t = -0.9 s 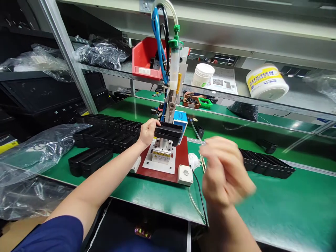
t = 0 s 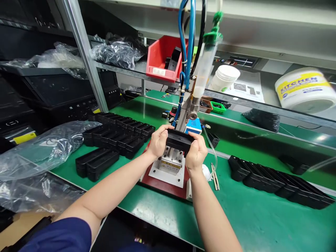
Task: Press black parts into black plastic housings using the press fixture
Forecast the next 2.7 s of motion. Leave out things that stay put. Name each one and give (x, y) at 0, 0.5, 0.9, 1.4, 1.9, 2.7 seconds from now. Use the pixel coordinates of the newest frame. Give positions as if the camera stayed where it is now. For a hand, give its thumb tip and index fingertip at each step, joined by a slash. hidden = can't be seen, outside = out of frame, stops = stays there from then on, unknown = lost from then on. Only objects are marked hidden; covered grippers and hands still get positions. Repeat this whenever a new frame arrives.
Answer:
black plastic housing with ribbed face: (179, 141) (179, 141) (179, 141) (179, 140) (182, 142) (164, 180)
left hand: (166, 130)/(173, 129) (170, 129)/(174, 128) (169, 131)/(174, 129) (169, 130)/(174, 130) (168, 132)/(170, 129) (151, 178)/(151, 155)
right hand: (196, 140)/(188, 134) (195, 137)/(189, 132) (192, 136)/(186, 135) (194, 137)/(188, 134) (202, 141)/(196, 135) (172, 190)/(180, 171)

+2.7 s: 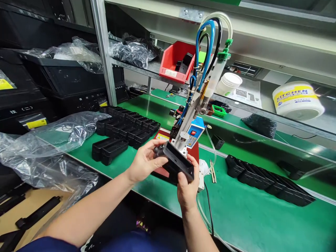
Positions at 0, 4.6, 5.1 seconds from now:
black plastic housing with ribbed face: (176, 162) (149, 184) (150, 188)
left hand: (168, 157)/(165, 142) (149, 203)/(144, 174) (147, 185)/(150, 172)
right hand: (182, 170)/(187, 157) (141, 197)/(151, 180) (141, 202)/(145, 184)

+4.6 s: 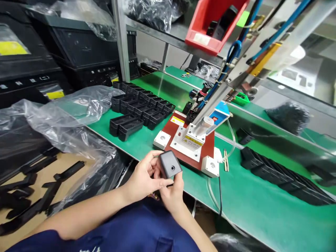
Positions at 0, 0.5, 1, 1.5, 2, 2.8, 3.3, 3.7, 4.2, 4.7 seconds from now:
black plastic housing with ribbed face: (169, 166) (172, 171) (170, 170) (173, 172) (179, 168) (167, 182) (174, 180) (175, 178) (181, 184) (187, 171)
left hand: (172, 185)/(166, 157) (171, 169)/(170, 155) (166, 170)/(168, 160) (174, 185)/(169, 160) (168, 179)/(169, 156) (163, 166)/(164, 148) (155, 167)/(170, 153) (161, 165)/(171, 155) (168, 187)/(175, 176) (171, 152)/(174, 157)
right hand: (160, 176)/(170, 162) (163, 182)/(165, 165) (169, 177)/(175, 165) (183, 176)/(177, 164) (192, 177)/(205, 159) (167, 201)/(173, 187) (174, 193)/(187, 174) (176, 189)/(188, 174) (199, 172)/(196, 165) (183, 181)/(201, 165)

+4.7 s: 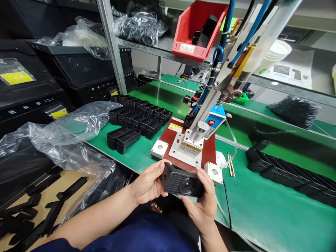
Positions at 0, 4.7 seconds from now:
black plastic housing with ribbed face: (183, 182) (206, 127)
left hand: (164, 163)/(169, 168) (199, 119)/(209, 118)
right hand: (180, 194)/(197, 175) (255, 191)/(254, 194)

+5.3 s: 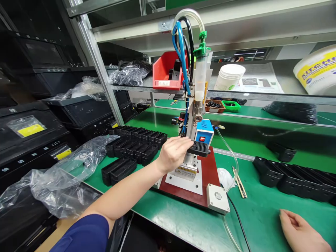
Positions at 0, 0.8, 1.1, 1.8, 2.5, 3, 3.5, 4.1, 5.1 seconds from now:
left hand: (186, 147)/(194, 144) (196, 156)/(200, 144) (194, 158)/(198, 142) (156, 184)/(159, 177) (158, 181)/(156, 177) (159, 183)/(159, 175) stops
right hand: (279, 213)/(282, 217) (280, 213)/(283, 217) (279, 212)/(283, 217) (236, 215)/(237, 203) (209, 202)/(214, 194) (208, 207)/(217, 194) stops

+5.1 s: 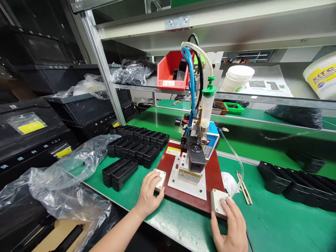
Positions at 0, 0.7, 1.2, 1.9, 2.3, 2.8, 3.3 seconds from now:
left hand: (161, 186)/(162, 179) (161, 186)/(162, 179) (161, 186)/(162, 179) (161, 186)/(162, 179) (161, 186)/(163, 179) (176, 166)/(173, 155) (194, 157)/(187, 147)

